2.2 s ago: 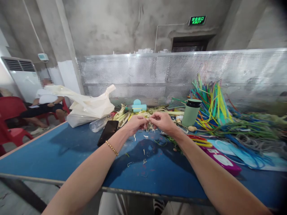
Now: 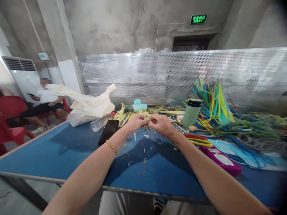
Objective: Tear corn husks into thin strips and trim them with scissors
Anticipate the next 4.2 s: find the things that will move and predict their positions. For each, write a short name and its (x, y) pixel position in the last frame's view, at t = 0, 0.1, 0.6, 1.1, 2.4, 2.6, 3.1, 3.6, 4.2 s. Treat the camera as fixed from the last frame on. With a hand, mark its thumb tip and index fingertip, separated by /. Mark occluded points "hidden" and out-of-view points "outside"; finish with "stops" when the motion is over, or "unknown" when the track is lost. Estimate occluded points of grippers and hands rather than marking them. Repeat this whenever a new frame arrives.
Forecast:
small bunch of corn husk strips: (148, 122) (149, 122) (150, 122) (148, 121) (147, 116) (145, 117) (144, 120) (148, 125) (151, 124)
left hand: (149, 123)/(147, 125) (149, 123)/(147, 124) (150, 122)/(148, 122) (149, 124)/(147, 124) (147, 119)/(146, 119) (145, 119)/(143, 120) (144, 121)/(140, 119) (146, 123)/(150, 122) (153, 120)/(145, 122)
right hand: (151, 123)/(152, 125) (151, 123)/(151, 125) (151, 121)/(152, 122) (151, 122)/(152, 125) (157, 117)/(157, 121) (163, 131)/(161, 132) (157, 119)/(157, 119) (156, 114)/(158, 117) (155, 117)/(152, 117)

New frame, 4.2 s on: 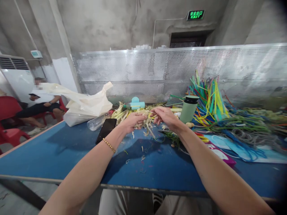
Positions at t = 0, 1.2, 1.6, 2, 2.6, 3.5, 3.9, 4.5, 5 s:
small bunch of corn husk strips: (148, 121) (133, 114) (136, 114) (136, 113) (127, 109) (147, 121) (145, 123) (148, 124) (150, 127)
torn corn husk piece: hidden (129, 142) (129, 142) (129, 143) (158, 101) (149, 115) (155, 109) (153, 108) (156, 106)
left hand: (150, 118)/(142, 119) (135, 107)/(130, 111) (136, 108)/(131, 112) (137, 108)/(131, 111) (128, 104)/(124, 107) (151, 120)/(144, 122) (147, 123)/(144, 124) (152, 123)/(148, 124) (150, 133)/(152, 135)
right hand: (152, 114)/(150, 115) (141, 132)/(135, 133) (136, 139)/(135, 142) (134, 142)/(128, 143) (156, 104)/(157, 103) (147, 114)/(149, 117) (153, 107)/(155, 110) (152, 107)/(153, 109) (155, 104)/(156, 107)

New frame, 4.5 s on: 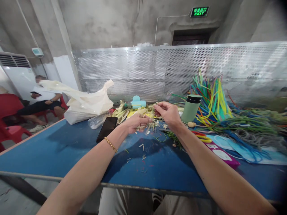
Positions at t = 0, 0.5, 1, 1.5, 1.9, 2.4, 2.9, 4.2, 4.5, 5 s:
small bunch of corn husk strips: (150, 122) (151, 126) (148, 117) (141, 116) (145, 112) (147, 113) (143, 111) (138, 114) (148, 117) (135, 119)
torn corn husk piece: (155, 106) (158, 104) (154, 107) (158, 104) (151, 107) (151, 112) (158, 104) (150, 115) hidden hidden
left hand: (153, 122)/(149, 122) (151, 132)/(153, 134) (153, 118)/(147, 120) (146, 117)/(144, 120) (149, 114)/(146, 115) (149, 114)/(146, 116) (148, 114)/(144, 116) (134, 107)/(139, 110) (147, 112)/(147, 114) (138, 112)/(138, 113)
right hand: (154, 105)/(154, 108) (157, 102)/(158, 105) (152, 106)/(153, 109) (156, 103)/(157, 106) (151, 106)/(151, 110) (152, 116)/(150, 115) (155, 106)/(157, 110) (148, 116)/(151, 116) (148, 113)/(151, 114) (153, 110)/(153, 112)

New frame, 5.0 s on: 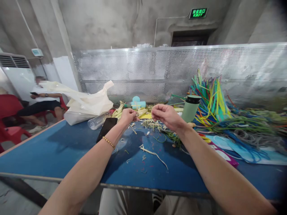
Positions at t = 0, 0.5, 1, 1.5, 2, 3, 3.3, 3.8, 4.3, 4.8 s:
small bunch of corn husk strips: (135, 119) (138, 133) (133, 142) (133, 141) (132, 142) hidden hidden hidden (133, 139) (132, 141)
left hand: (137, 113)/(137, 114) (136, 127)/(137, 128) (148, 130)/(150, 131) (140, 127)/(146, 124) (144, 132)/(149, 132) (146, 137)/(154, 135) (150, 142)/(161, 139) (147, 137)/(149, 137) (137, 126)/(133, 125) (135, 139)/(130, 140)
right hand: (152, 110)/(153, 112) (156, 129)/(155, 125) (161, 119)/(156, 116) (156, 121)/(156, 122) (157, 117)/(157, 118) (153, 119)/(153, 119) (151, 126)/(152, 125) (152, 118)/(154, 121) (147, 126)/(149, 124) (151, 118)/(154, 113)

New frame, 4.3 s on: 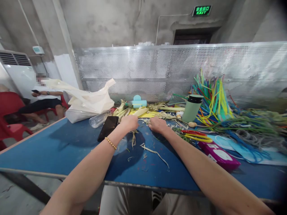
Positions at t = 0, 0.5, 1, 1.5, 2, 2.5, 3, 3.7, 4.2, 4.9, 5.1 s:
small bunch of corn husk strips: (134, 138) (134, 140) (144, 114) (148, 114) (150, 115) (151, 116) (148, 118) stops
left hand: (138, 125)/(135, 124) (137, 138)/(132, 139) (142, 116)/(143, 117) (147, 115)/(147, 116) (154, 116)/(150, 119) (154, 116)/(152, 117) (152, 114)/(149, 117) (151, 114)/(148, 117) (147, 110)/(145, 111) (148, 117)/(147, 118) (149, 117)/(148, 117)
right hand: (149, 125)/(150, 124) (153, 118)/(156, 112) (154, 109)/(153, 113) (151, 109)/(154, 113) (153, 107)/(155, 114) (154, 113)/(155, 115) (151, 113)/(152, 115) (152, 111)/(152, 115) (147, 117)/(147, 121) (150, 116)/(148, 118) (150, 116)/(149, 118)

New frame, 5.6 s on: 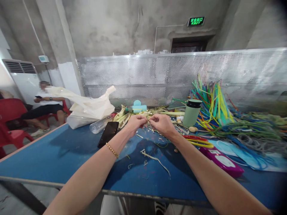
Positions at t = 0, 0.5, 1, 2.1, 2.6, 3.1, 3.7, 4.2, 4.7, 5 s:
right hand: (150, 121)/(149, 123) (151, 122)/(149, 124) (149, 122)/(148, 124) (149, 121)/(148, 123) (149, 122)/(149, 124) (149, 124)/(150, 125) (148, 121)/(150, 125) (152, 121)/(152, 122) (152, 121)/(150, 120) (157, 118)/(156, 118)

